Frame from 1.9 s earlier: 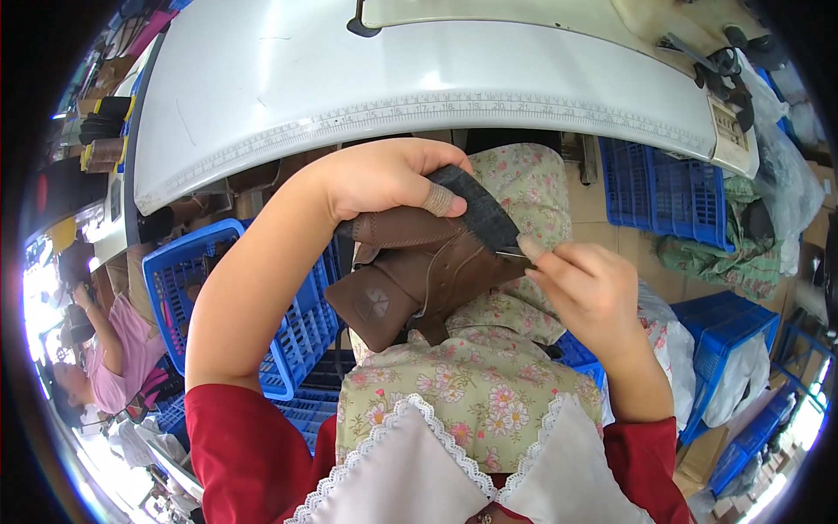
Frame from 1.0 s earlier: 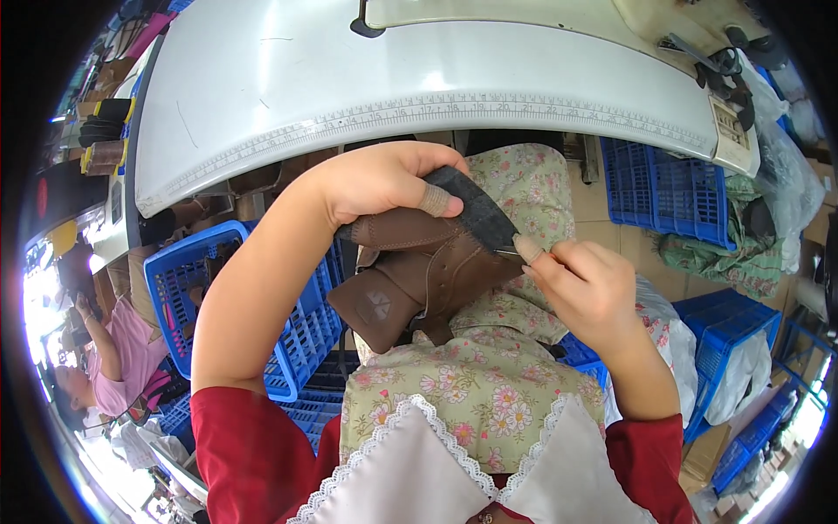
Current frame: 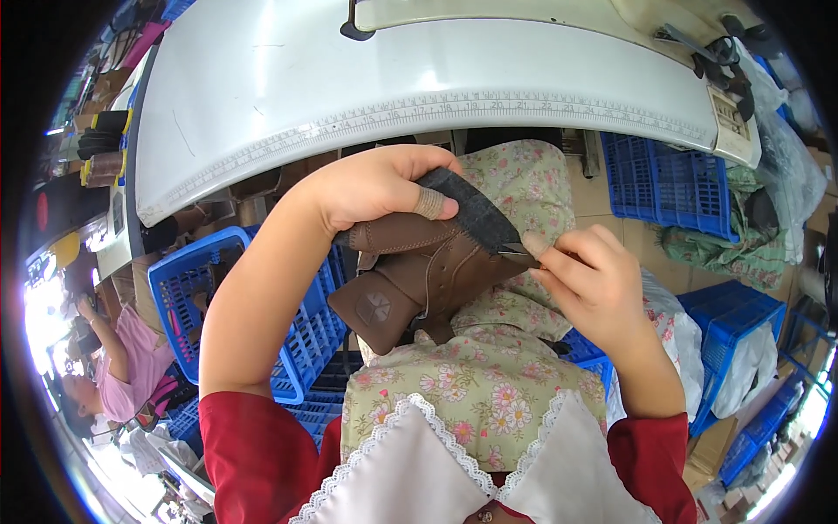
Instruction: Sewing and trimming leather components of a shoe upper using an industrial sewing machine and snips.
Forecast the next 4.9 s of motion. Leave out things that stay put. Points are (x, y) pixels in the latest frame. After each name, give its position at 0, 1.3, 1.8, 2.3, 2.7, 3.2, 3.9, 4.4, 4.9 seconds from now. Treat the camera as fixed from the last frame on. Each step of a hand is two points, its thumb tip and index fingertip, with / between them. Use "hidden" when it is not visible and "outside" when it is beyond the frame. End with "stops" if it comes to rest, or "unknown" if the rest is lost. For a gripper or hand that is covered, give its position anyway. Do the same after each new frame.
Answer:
orange thread snips: (526, 257) (524, 258) (511, 256) (506, 253) (504, 252) (508, 254) (508, 252) (502, 251) (509, 252)
right hand: (543, 272)/(531, 245) (534, 277)/(529, 243) (522, 272)/(515, 241) (521, 269)/(510, 241) (519, 269)/(508, 241) (522, 272)/(514, 241) (522, 270)/(514, 239) (524, 269)/(505, 241) (520, 273)/(514, 238)

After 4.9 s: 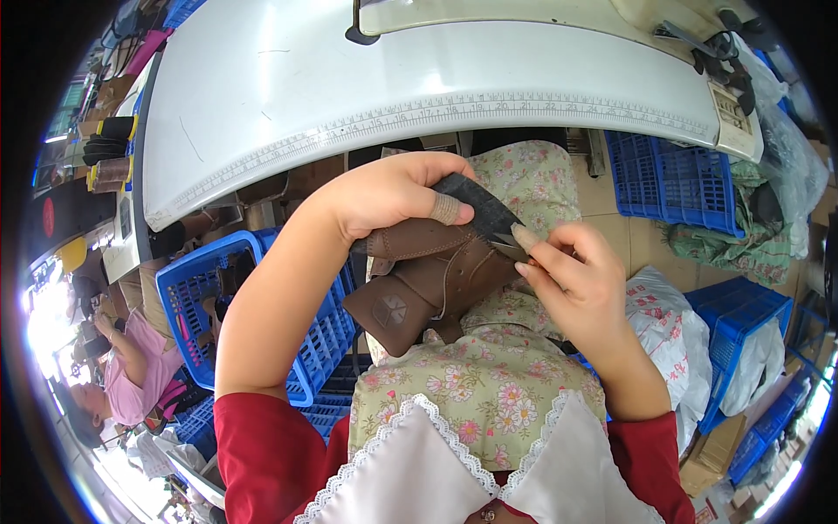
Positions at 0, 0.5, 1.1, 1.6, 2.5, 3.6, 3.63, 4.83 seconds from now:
orange thread snips: (517, 250) (516, 250) (513, 246) (511, 247) (507, 239) stops
left hand: (473, 218)/(480, 203) (474, 218)/(482, 204) (470, 218)/(477, 201) (478, 218)/(484, 205) (481, 200)/(486, 198) (488, 195)/(490, 197) (489, 195)/(491, 197) (498, 177)/(500, 186)
right hand: (528, 271)/(522, 236) (530, 270)/(522, 237) (527, 264)/(519, 234) (534, 265)/(515, 239) (524, 254)/(515, 231) stops

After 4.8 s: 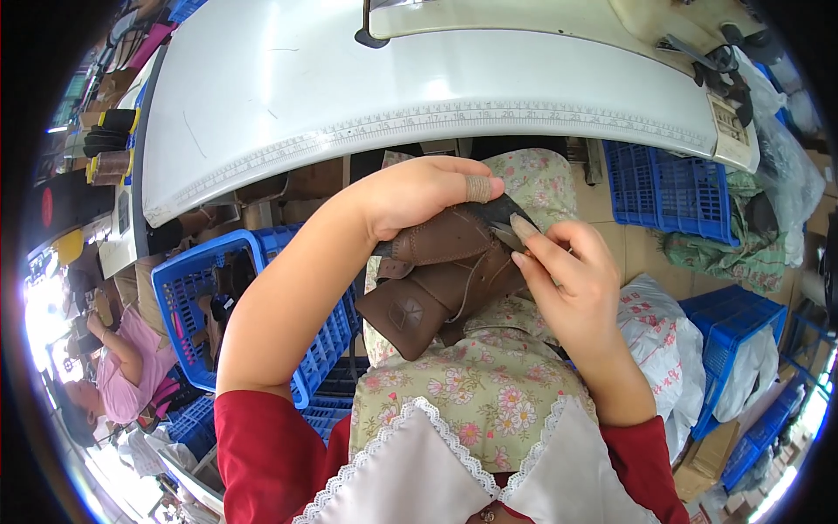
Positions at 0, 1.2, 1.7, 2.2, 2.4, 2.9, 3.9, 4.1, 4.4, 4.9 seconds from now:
left hand: (503, 184)/(504, 192) (508, 190)/(511, 196) (515, 187)/(516, 194) (515, 187)/(517, 193) (514, 186)/(518, 193) (511, 188)/(516, 193) (520, 198)/(521, 208) (523, 197)/(522, 205) (519, 196)/(522, 206) (516, 191)/(520, 201)

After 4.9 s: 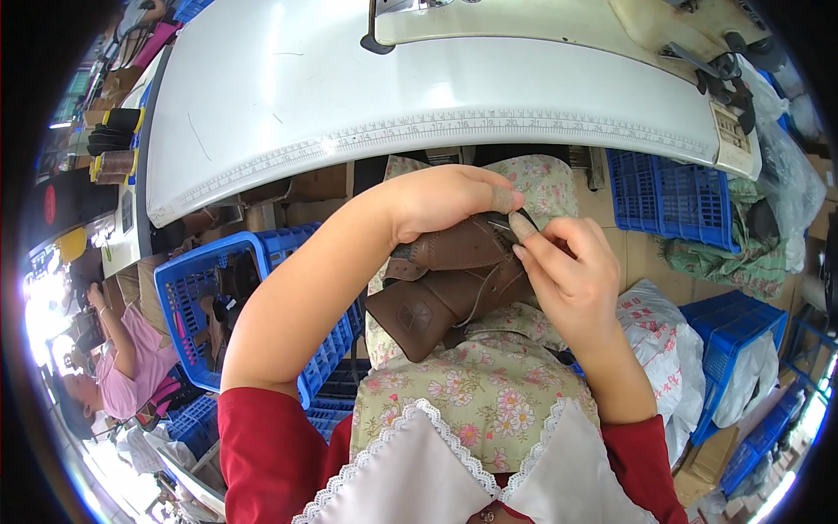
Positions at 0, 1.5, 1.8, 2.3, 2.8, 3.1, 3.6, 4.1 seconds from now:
brown leather shoe upper: (460, 271) (461, 273) (461, 272) (463, 273) (465, 275) (466, 276) (466, 275) (477, 259)
orange thread snips: (512, 236) (511, 234) (512, 233) (514, 233) (518, 235) (517, 235) (562, 231) (585, 237)
left hand: (517, 200)/(521, 209) (531, 189)/(523, 198) (532, 188)/(525, 200) (533, 191)/(527, 202) (541, 187)/(531, 213) (549, 189)/(532, 215) (535, 171)/(522, 217) (472, 188)/(450, 193)
right hand: (526, 253)/(526, 239) (533, 256)/(519, 223) (536, 255)/(522, 223) (535, 252)/(525, 227) (537, 250)/(529, 227) (535, 254)/(534, 231) (529, 240)/(553, 199) (546, 250)/(555, 215)

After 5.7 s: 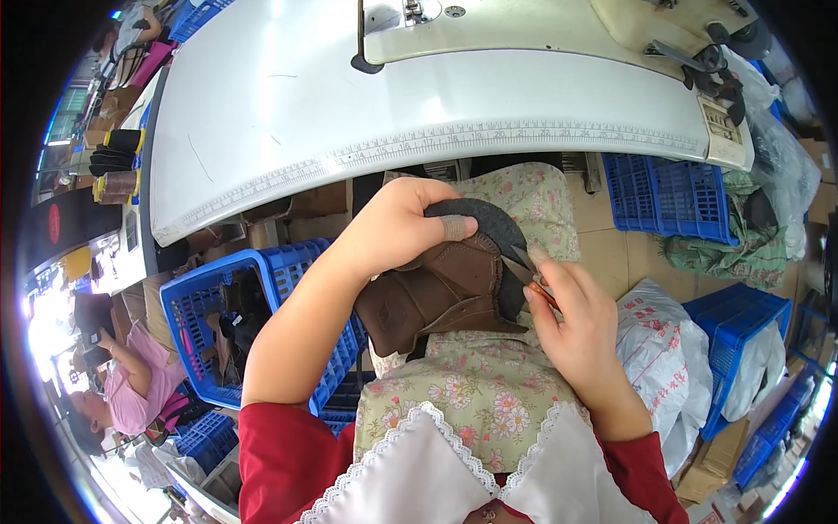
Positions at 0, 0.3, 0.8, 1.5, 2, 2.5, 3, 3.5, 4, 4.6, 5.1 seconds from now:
orange thread snips: (534, 279) (532, 277) (524, 268) (526, 265) (523, 262) (523, 262) (526, 264) (520, 261) (528, 261) (521, 258) (535, 263)
left hand: (468, 231)/(457, 228) (466, 228)/(459, 224) (467, 224)/(461, 220) (477, 227)/(461, 229) (479, 232)/(464, 234) (486, 225)/(473, 231) (489, 218)/(479, 227) (489, 221)/(478, 233) (498, 223)/(479, 233) (508, 228)/(486, 239) (508, 229)/(488, 241)
right hand: (536, 293)/(536, 252) (532, 289)/(533, 250) (527, 279)/(524, 244) (532, 281)/(529, 248) (531, 277)/(525, 243) (535, 279)/(524, 245) (537, 280)/(527, 245) (538, 277)/(519, 244) (545, 278)/(531, 249) (547, 277)/(523, 245) (555, 281)/(538, 253)

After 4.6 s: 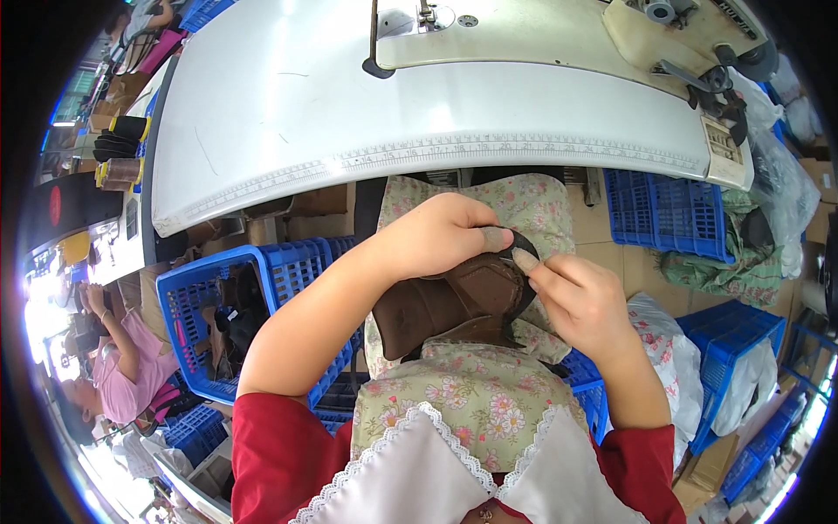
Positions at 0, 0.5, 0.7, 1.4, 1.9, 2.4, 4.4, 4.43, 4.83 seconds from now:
left hand: (508, 238)/(487, 248) (508, 240)/(488, 250) (510, 241)/(489, 250) (513, 235)/(490, 250) (516, 233)/(489, 250) (519, 235)/(492, 251) (533, 231)/(502, 254) stops
right hand: (544, 288)/(522, 256) (552, 292)/(537, 264) (549, 289)/(534, 260) (550, 288)/(527, 257) (545, 288)/(531, 261) (552, 286)/(528, 260) (558, 281)/(544, 265) (555, 282)/(549, 269) (564, 279)/(534, 257)

